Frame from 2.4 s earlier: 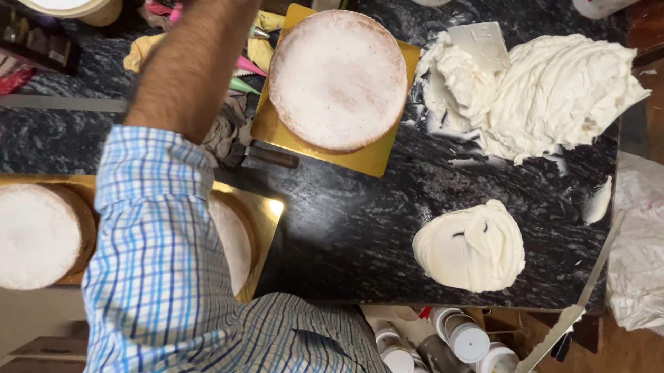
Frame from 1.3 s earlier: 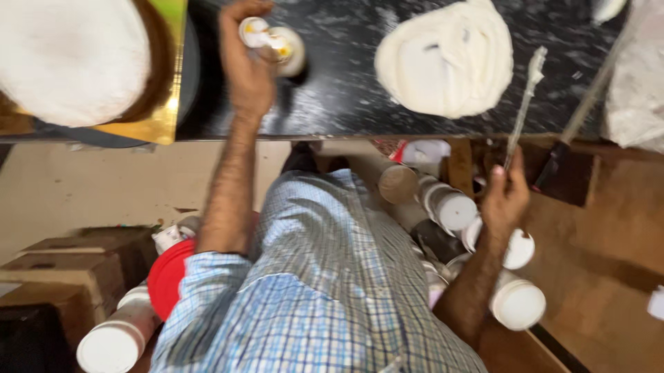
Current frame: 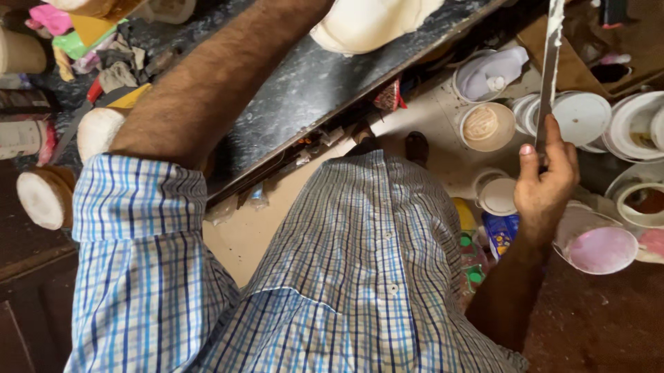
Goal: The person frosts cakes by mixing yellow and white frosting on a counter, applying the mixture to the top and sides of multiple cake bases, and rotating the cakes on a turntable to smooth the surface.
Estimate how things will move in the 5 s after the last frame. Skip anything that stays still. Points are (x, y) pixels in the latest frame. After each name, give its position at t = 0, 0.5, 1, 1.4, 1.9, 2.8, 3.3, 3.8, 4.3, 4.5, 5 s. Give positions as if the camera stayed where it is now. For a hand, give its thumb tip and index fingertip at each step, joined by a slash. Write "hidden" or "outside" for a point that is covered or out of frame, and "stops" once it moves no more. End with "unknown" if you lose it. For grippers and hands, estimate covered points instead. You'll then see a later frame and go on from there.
blue-handled palette knife: (549, 73) (568, 75) (544, 30) (501, 7) outside (468, 60) outside (442, 15) (402, 55) (486, 10) (553, 15)
squeeze bottle of yellow food colouring: hidden hidden (334, 20) (112, 148) hidden hidden hidden hidden hidden hidden hidden
right hand: (526, 148)/(550, 121) (539, 154)/(566, 123) (534, 104)/(553, 64) (509, 71)/(501, 34) (508, 60)/(519, 28) (489, 108)/(475, 67) (553, 31)/(548, 16) (470, 59)/(469, 41) (435, 77)/(419, 49) (503, 57)/(501, 23) (567, 44)/(573, 14)

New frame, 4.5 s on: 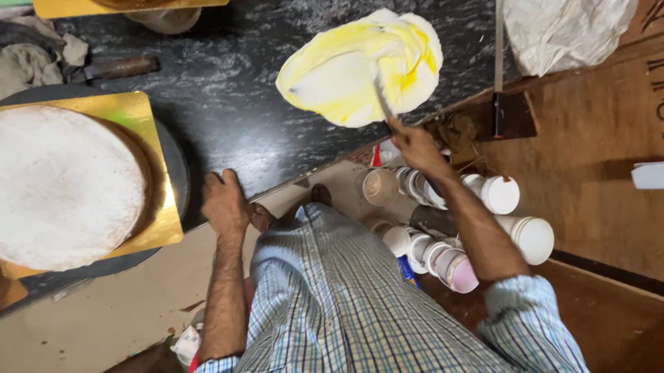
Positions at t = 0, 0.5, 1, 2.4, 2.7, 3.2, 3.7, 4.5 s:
blue-handled palette knife: (386, 108) (413, 118) (414, 102) (414, 123) (363, 96) (294, 115) (313, 105) (466, 91)
right hand: (397, 135)/(393, 117) (421, 134)/(421, 120) (409, 124)/(407, 107) (424, 139)/(423, 125) (377, 117)/(379, 113) (316, 150)/(318, 144) (350, 125)/(339, 113) (461, 112)/(478, 90)

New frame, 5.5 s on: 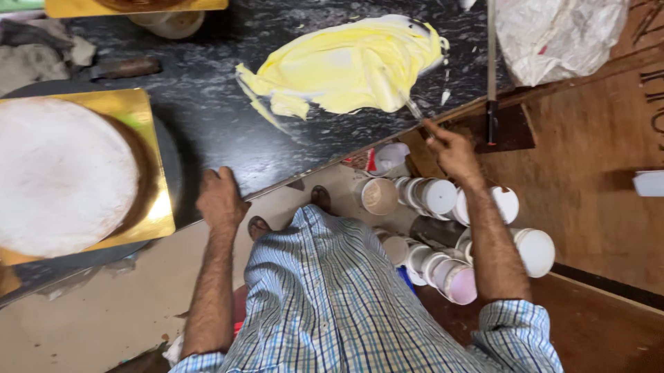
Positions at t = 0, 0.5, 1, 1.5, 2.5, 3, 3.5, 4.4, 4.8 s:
blue-handled palette knife: (408, 104) (441, 107) (397, 81) (346, 95) (407, 103) (317, 128) (425, 84) (354, 155) (401, 125)
right hand: (426, 140)/(425, 118) (436, 135)/(434, 119) (388, 115)/(389, 104) (358, 118)/(360, 116) (401, 131)/(409, 112) (332, 145)/(327, 126) (423, 120)/(431, 95) (375, 178)/(372, 173) (412, 153)/(394, 133)

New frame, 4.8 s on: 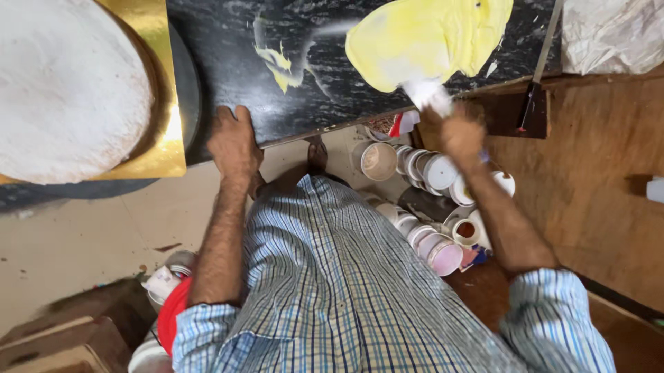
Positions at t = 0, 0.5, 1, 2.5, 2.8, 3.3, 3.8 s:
blue-handled palette knife: (432, 97) (443, 83) (518, 75) (466, 78) (462, 72) (505, 71) (456, 53)
left hand: (249, 145)/(243, 120) (255, 145)/(243, 121) (261, 144)/(247, 120) (258, 149)/(250, 125) (263, 151)/(251, 125) (263, 153)/(253, 131) (256, 147)/(252, 126)
right hand: (436, 130)/(422, 104) (450, 109)/(444, 99) (505, 101)/(525, 81) (489, 112)/(486, 100) (479, 109)/(475, 106) (499, 103)/(491, 83) (441, 88)/(441, 82)

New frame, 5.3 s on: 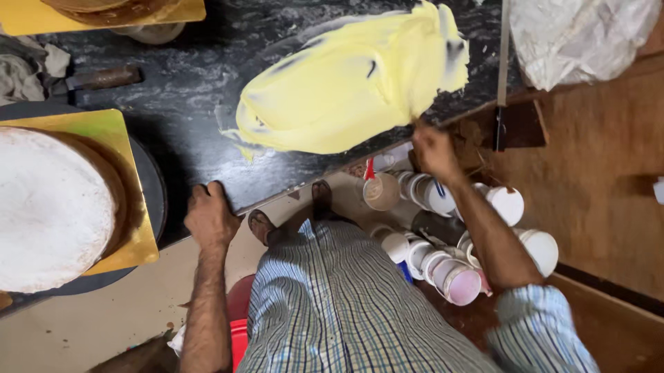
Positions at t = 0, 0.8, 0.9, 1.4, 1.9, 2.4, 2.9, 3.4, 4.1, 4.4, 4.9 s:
blue-handled palette knife: (411, 106) (344, 126) (382, 148) (390, 126) (386, 114) (377, 131) (285, 163) (425, 99) (280, 115) (308, 176) (404, 109)
left hand: (230, 213)/(215, 196) (231, 214)/(215, 195) (229, 212)/(215, 194) (233, 212)/(211, 191) (227, 212)/(210, 192) (230, 211)/(213, 191) (232, 213)/(210, 189) (242, 207)/(216, 184) (229, 205)/(216, 184) (230, 209)/(206, 185) (234, 206)/(212, 185)
right hand: (411, 138)/(409, 124) (374, 143)/(371, 140) (396, 162)/(384, 141) (384, 155)/(387, 137) (380, 147)/(377, 124) (405, 174)/(398, 152) (303, 179)/(300, 158) (422, 129)/(417, 97) (313, 151)/(314, 124) (341, 197)/(333, 180) (405, 149)/(396, 126)

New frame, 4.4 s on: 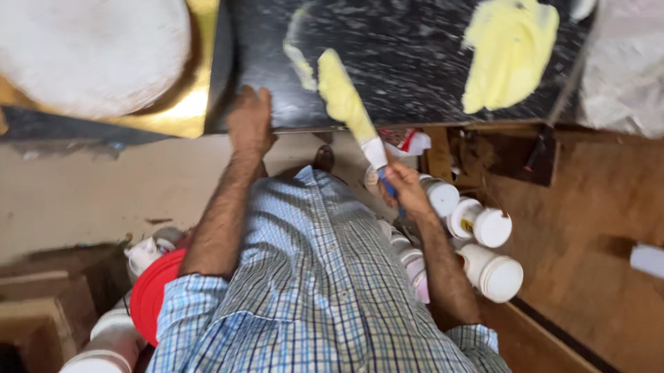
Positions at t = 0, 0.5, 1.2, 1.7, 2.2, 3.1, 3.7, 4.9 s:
blue-handled palette knife: (364, 133) (486, 105) (421, 88) (506, 99) (409, 95) (365, 111) (336, 107) (563, 105)
round cake on square gold board: (93, 44) (93, 44) (93, 44) (93, 44) (93, 44) (93, 44) (93, 44) (190, 11)
dark round cake turntable: (120, 58) (120, 58) (120, 58) (120, 58) (120, 58) (120, 58) (120, 58) (200, 20)
left hand: (274, 134)/(265, 98) (282, 133)/(272, 100) (278, 135)/(271, 103) (285, 140)/(274, 105) (271, 129)/(268, 103) (280, 138)/(275, 108) (273, 134)/(236, 100) (140, 107)/(121, 92)
right hand: (389, 166)/(386, 147) (468, 145)/(469, 119) (419, 141)/(433, 121) (486, 141)/(498, 117) (403, 148)/(411, 118) (389, 157)/(390, 150) (370, 150)/(373, 127) (534, 139)/(562, 119)

